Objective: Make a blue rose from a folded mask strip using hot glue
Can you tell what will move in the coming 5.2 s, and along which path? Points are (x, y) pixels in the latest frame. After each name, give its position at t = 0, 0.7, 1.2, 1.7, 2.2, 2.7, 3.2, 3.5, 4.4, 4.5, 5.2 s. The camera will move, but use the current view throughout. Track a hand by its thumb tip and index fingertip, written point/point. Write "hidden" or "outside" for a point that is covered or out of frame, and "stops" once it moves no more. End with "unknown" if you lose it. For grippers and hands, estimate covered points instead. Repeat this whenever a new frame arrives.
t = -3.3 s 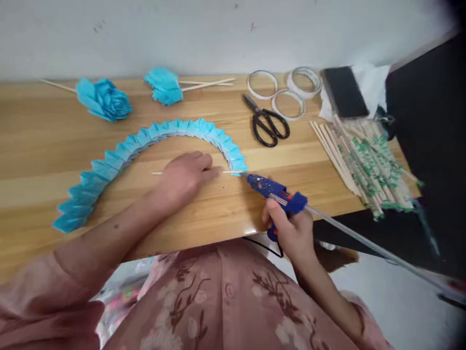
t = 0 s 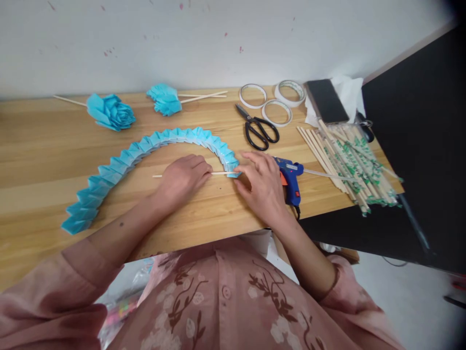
right hand: (238, 177)/(233, 172) (236, 174)/(236, 170) (237, 173)/(236, 169) (237, 172)/(236, 168) (238, 172)/(235, 167) (237, 169)/(231, 164) (236, 171)/(234, 173) (232, 175)/(231, 174) (237, 173)/(235, 173) (241, 171)/(239, 171) (263, 169)/(256, 167)

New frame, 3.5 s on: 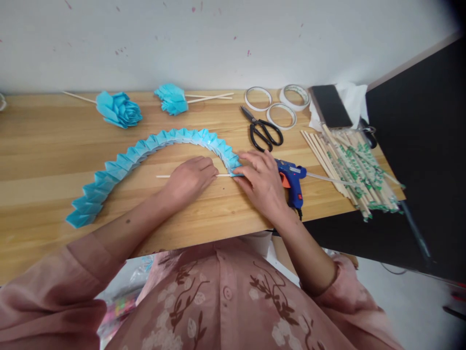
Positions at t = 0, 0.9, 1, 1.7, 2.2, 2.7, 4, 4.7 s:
left hand: (218, 174)/(213, 180) (218, 174)/(214, 179) (218, 175)/(214, 179) (215, 173)/(213, 177) (213, 171)/(212, 176) (211, 168)/(217, 169) (213, 173)/(218, 174) (216, 174)/(216, 176)
right hand: (236, 176)/(234, 175) (241, 174)/(239, 174) (245, 172)/(243, 172) (268, 170)/(261, 169) (267, 170)/(260, 169) (267, 170)/(261, 165) (235, 176)/(236, 174) (234, 175)/(235, 175)

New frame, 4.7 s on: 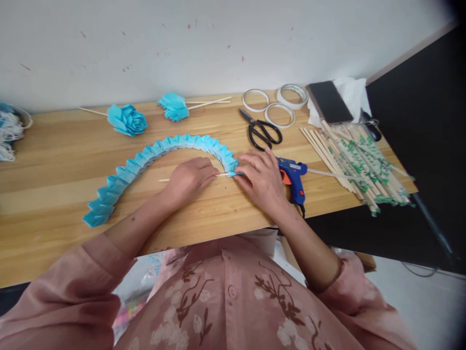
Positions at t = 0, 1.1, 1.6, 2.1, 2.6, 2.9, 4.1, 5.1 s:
blue hot glue gun: (294, 174) (294, 174) (290, 172) (299, 167) (307, 182) (305, 182) (267, 190) (278, 191)
right hand: (235, 175)/(236, 175) (299, 178)/(296, 188) (292, 187)/(295, 182) (307, 185)/(308, 174) (302, 196)/(289, 192) (285, 197)/(277, 199) (259, 198)/(259, 210) (270, 201)/(269, 207)

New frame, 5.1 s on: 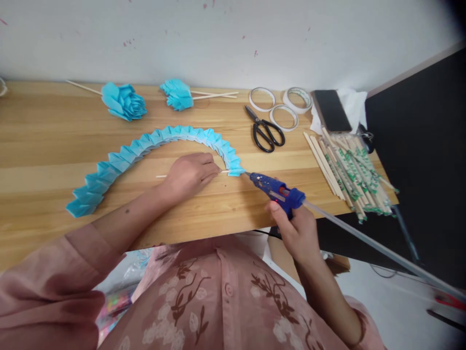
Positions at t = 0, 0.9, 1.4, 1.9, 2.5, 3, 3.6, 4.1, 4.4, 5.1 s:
blue hot glue gun: (279, 193) (286, 183) (287, 181) (286, 181) (287, 181) (277, 178) (270, 180) (269, 180) (272, 180) (286, 180)
right hand: (271, 202)/(268, 208) (280, 186)/(273, 190) (282, 184)/(274, 187) (282, 184)/(272, 189) (282, 184)/(272, 188) (275, 180)/(264, 189) (266, 182)/(260, 190) (265, 182)/(263, 196) (267, 182)/(267, 200) (277, 184)/(271, 190)

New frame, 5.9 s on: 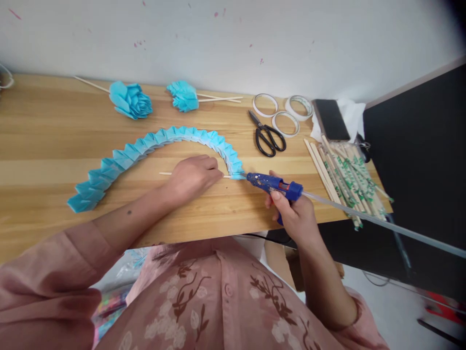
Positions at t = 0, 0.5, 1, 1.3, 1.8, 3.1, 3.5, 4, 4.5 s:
blue hot glue gun: (277, 188) (274, 186) (271, 177) (278, 175) (263, 165) (262, 168) (265, 172) stops
right hand: (270, 190)/(267, 199) (268, 190)/(271, 205) (266, 179)/(264, 190) (272, 174)/(265, 174) (259, 164)/(254, 166) (257, 169)/(256, 165) (259, 173)/(259, 177) (261, 177)/(261, 167) (258, 177)/(257, 174)

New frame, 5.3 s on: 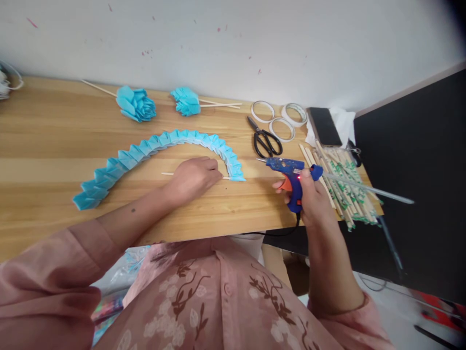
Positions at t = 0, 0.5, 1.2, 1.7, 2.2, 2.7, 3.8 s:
blue hot glue gun: (293, 174) (304, 179) (298, 180) stops
black scissors: (264, 139) (264, 139) (264, 139) (262, 139) (258, 129) stops
right hand: (301, 167)/(279, 182) (295, 180)/(293, 186) (293, 186)/(299, 203) (273, 150)/(272, 142) (262, 155)/(257, 142) (255, 188)/(250, 180) (240, 201)/(232, 199)

